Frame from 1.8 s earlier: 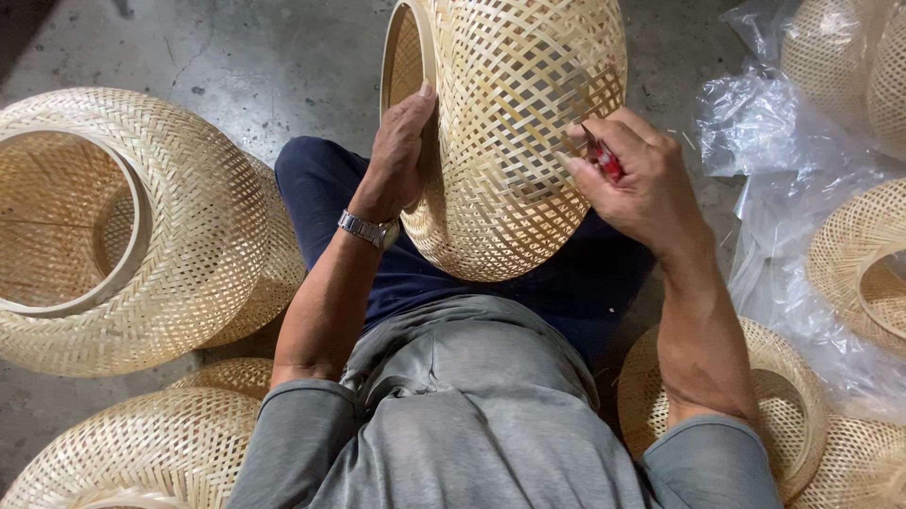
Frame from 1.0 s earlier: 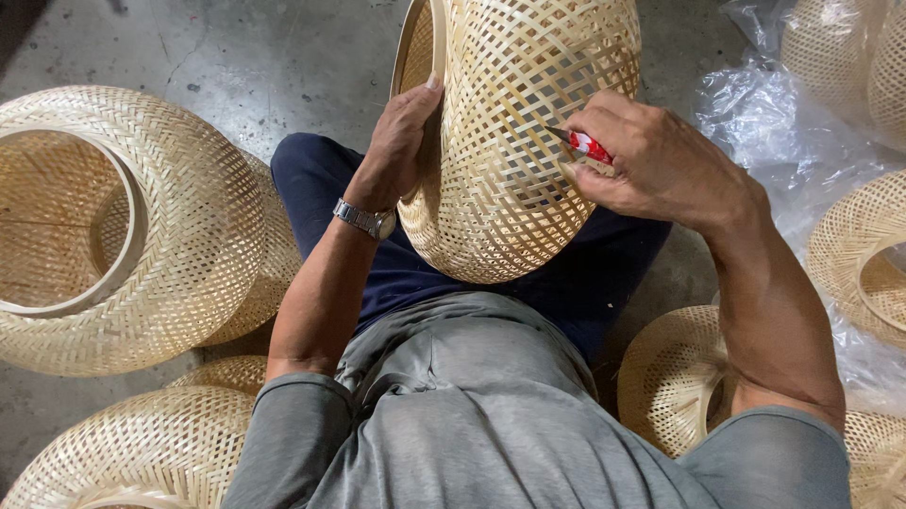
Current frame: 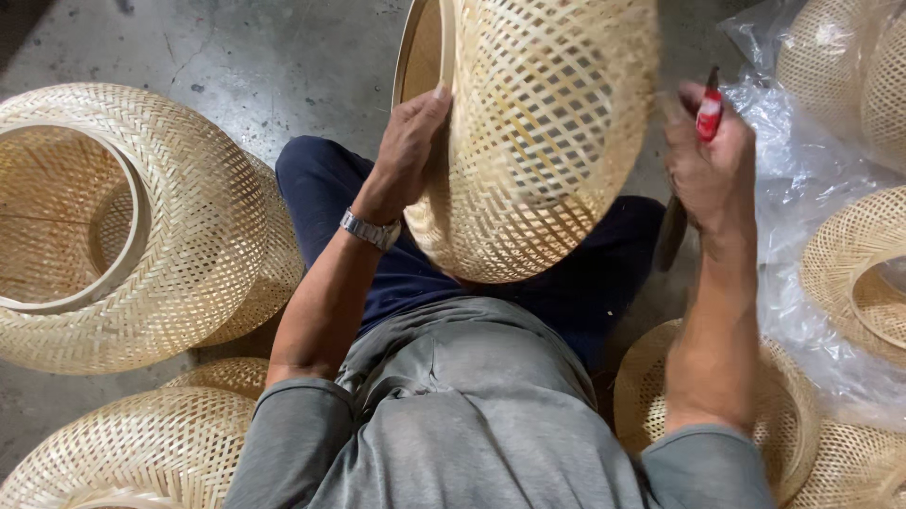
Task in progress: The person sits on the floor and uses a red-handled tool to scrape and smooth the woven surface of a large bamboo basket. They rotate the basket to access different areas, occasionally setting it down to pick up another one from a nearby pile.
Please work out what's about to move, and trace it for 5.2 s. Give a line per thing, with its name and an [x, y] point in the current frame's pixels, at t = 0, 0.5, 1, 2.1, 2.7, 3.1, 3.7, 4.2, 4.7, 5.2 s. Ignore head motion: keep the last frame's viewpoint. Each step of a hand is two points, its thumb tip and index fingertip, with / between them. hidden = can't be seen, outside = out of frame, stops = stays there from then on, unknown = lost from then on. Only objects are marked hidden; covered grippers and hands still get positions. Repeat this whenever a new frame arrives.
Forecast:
round woven bamboo basket: [527, 120] [517, 110] [510, 116] [519, 98] [556, 124] [542, 88] [527, 88] [539, 98] [515, 95] [498, 111]
knife with red wrap and wooden handle: [698, 148] [629, 214] [634, 216] [666, 209] [715, 154] [694, 176] [660, 219] [682, 207] [673, 192] [627, 144]
left hand: [444, 92]/[467, 113] [450, 31]/[511, 39] [481, 50]/[511, 51] [508, 50]/[532, 56] [503, 26]/[537, 40] outside/[557, 2] [477, 20]/[511, 38] [469, 45]/[502, 64] [424, 73]/[465, 96] [390, 124]/[433, 151]
right hand: [664, 117]/[658, 116] [648, 158]/[620, 170] [646, 165]/[630, 176] [688, 149]/[660, 152] [736, 78]/[699, 113] [676, 146]/[679, 145] [668, 169]/[644, 176] [666, 168]/[656, 165] [649, 151]/[647, 142] [638, 78]/[607, 104]

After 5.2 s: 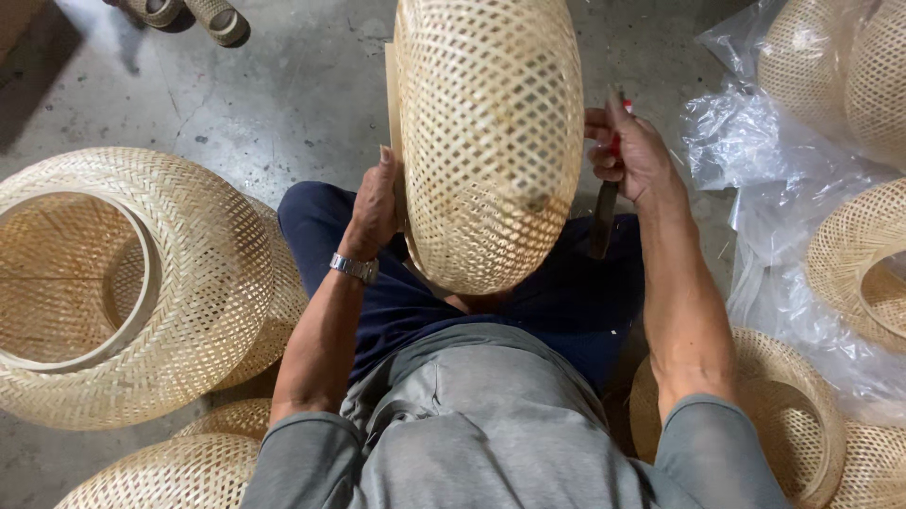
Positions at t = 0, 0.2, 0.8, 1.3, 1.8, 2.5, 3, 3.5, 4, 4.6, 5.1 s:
round woven bamboo basket: [486, 134] [499, 137] [506, 122] [533, 94] [509, 94] [512, 124] [510, 141] [510, 146] [506, 147] [520, 128] [525, 130]
knife with red wrap and wooden handle: [613, 158] [612, 149] [634, 117] [651, 139] [637, 173] [622, 170] [594, 176] [584, 185] [578, 189] [659, 160] [619, 183]
left hand: [382, 153]/[426, 174] [399, 169]/[417, 203] [374, 113]/[442, 123] [414, 28]/[446, 42] [406, 33]/[438, 48] [423, 57]/[452, 83] [431, 57]/[464, 78] [436, 60]/[464, 84] [437, 65]/[463, 91] [429, 84]/[447, 114] [409, 132]/[435, 139]
right hand: [619, 95]/[591, 121] [618, 87]/[599, 119] [609, 88]/[596, 103] [640, 121]/[613, 125] [621, 145]/[610, 143] [573, 161]/[574, 134] [563, 186]/[567, 162] [559, 190]/[566, 165] [556, 192]/[567, 168] [666, 97]/[647, 120] [641, 92]/[605, 111]

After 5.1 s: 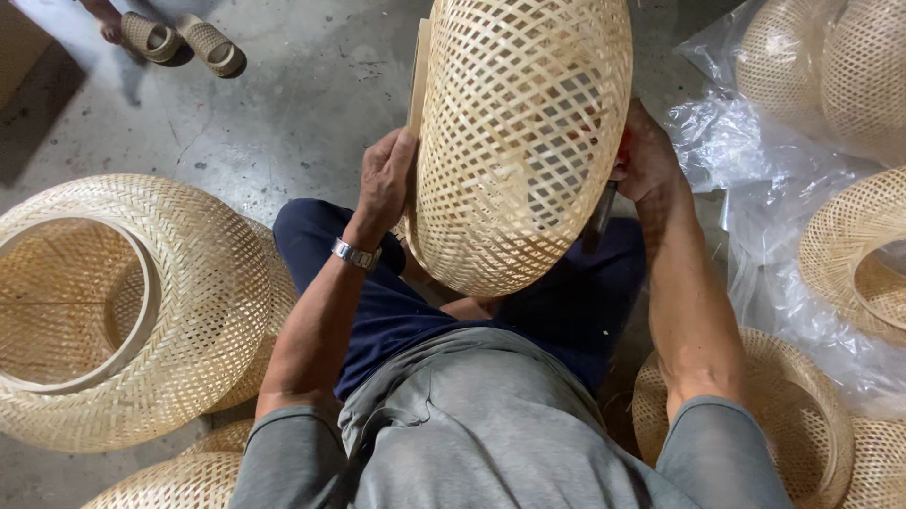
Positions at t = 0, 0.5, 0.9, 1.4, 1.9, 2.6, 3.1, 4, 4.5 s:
round woven bamboo basket: [520, 130] [527, 135] [509, 144] [520, 125] [499, 118] [493, 120] [486, 123] [468, 118] [474, 129]
knife with red wrap and wooden handle: [614, 177] [648, 118] [632, 130] [633, 157] [625, 184] [624, 185] [606, 173] [573, 152] hidden
left hand: [408, 137]/[432, 143] [403, 165]/[443, 163] [375, 76]/[441, 95] [404, 31]/[437, 42] [394, 35]/[427, 56] [396, 45]/[425, 65] [402, 62]/[431, 71] [415, 90]/[444, 105] [397, 98]/[428, 93]
right hand: [629, 87]/[596, 108] [633, 79]/[625, 104] [607, 123]/[609, 147] [606, 159]/[602, 159] [604, 168]/[593, 164] [576, 179]/[577, 150] [594, 154]/[595, 119] [560, 162]/[573, 111] [623, 132]/[641, 92]

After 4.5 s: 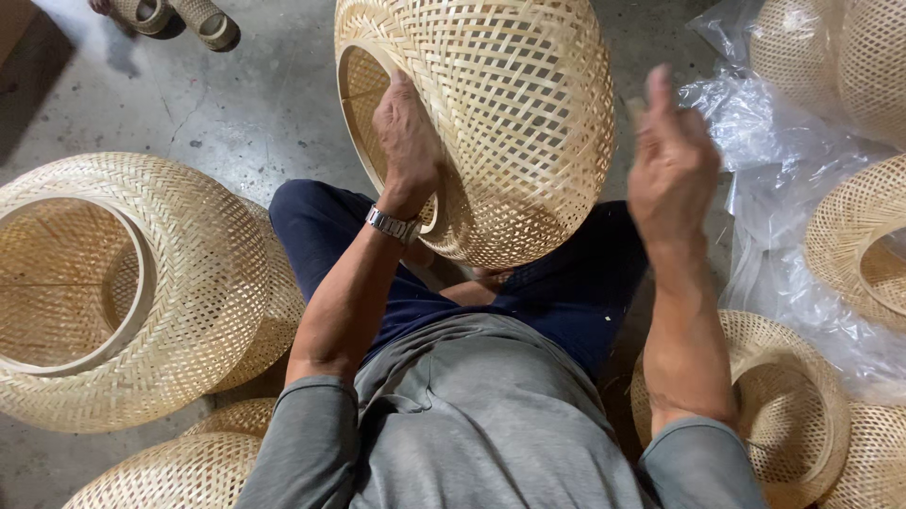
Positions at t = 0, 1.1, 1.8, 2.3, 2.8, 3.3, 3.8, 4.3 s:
round woven bamboo basket: [476, 113] [435, 64] [417, 55] [415, 55] [424, 77] [444, 83] [426, 74] [411, 65]
knife with red wrap and wooden handle: hidden [594, 174] [604, 228] [596, 233] [603, 155] [610, 167] [609, 179] [570, 155]
left hand: [396, 80]/[428, 75] [453, 98]/[433, 80] [467, 117]/[429, 96] [453, 110]/[422, 90] [428, 64]/[414, 57] [437, 60]/[426, 44] [441, 66]/[420, 50] [441, 78]/[415, 59]
right hand: [631, 117]/[650, 76] [587, 158]/[580, 178] [577, 155]/[565, 182] [576, 164]/[564, 183] [590, 164]/[595, 150] [574, 169]/[593, 168] [568, 169]/[587, 179] [564, 160]/[568, 176]

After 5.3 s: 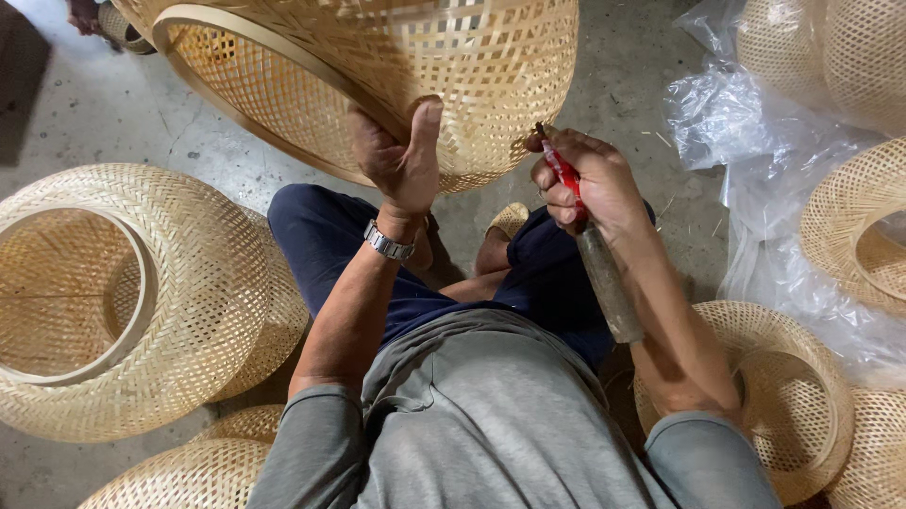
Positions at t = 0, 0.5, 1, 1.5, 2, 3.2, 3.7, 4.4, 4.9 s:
round woven bamboo basket: [361, 54] [347, 54] [347, 59] [351, 64] [355, 69] [385, 84] [411, 91] [466, 102] [448, 102]
knife with red wrap and wooden handle: [580, 216] [554, 227] [558, 216] [549, 219] [538, 214] [533, 133] [542, 147] [555, 169] [584, 150]
left hand: [427, 107]/[394, 88] [426, 114]/[384, 96] [412, 102]/[377, 83] [412, 102]/[388, 92] [408, 100]/[389, 96] [400, 73]/[395, 71] [401, 53]/[405, 53] [415, 50]/[427, 36] [412, 52]/[420, 40]
right hand: [560, 133]/[535, 148] [546, 140]/[526, 155] [552, 141]/[534, 151] [542, 146]/[537, 155] [528, 146]/[537, 144] [526, 146]/[543, 89] [616, 110]/[632, 71] [532, 182]/[553, 105] [572, 160]/[580, 106]

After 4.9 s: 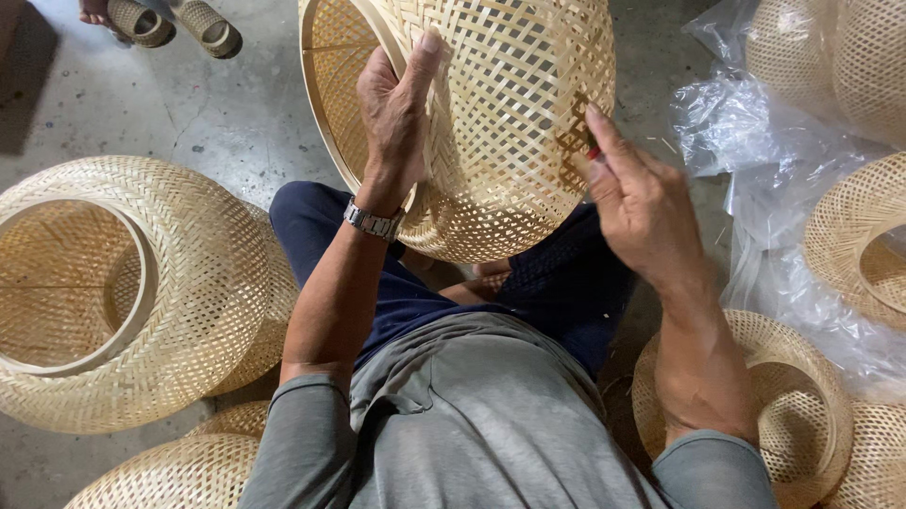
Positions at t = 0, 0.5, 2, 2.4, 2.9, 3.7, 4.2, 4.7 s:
round woven bamboo basket: [459, 102] [447, 100] [443, 75] [431, 70] [430, 70] [419, 64] stops
knife with red wrap and wooden handle: [595, 154] hidden [581, 243] [576, 230] [583, 237] [593, 249] [598, 238] [590, 241]
left hand: [425, 50]/[433, 39] [439, 56]/[439, 48] [412, 63]/[424, 82] [416, 71]/[429, 67] [409, 75]/[419, 64] [425, 85]/[427, 71] [419, 88]/[423, 82] [423, 93]/[428, 88]
right hand: [582, 163]/[592, 110] [533, 177]/[537, 119] [581, 161]/[552, 178] [567, 162]/[555, 185] [569, 157]/[557, 182] [567, 165]/[561, 193] stops

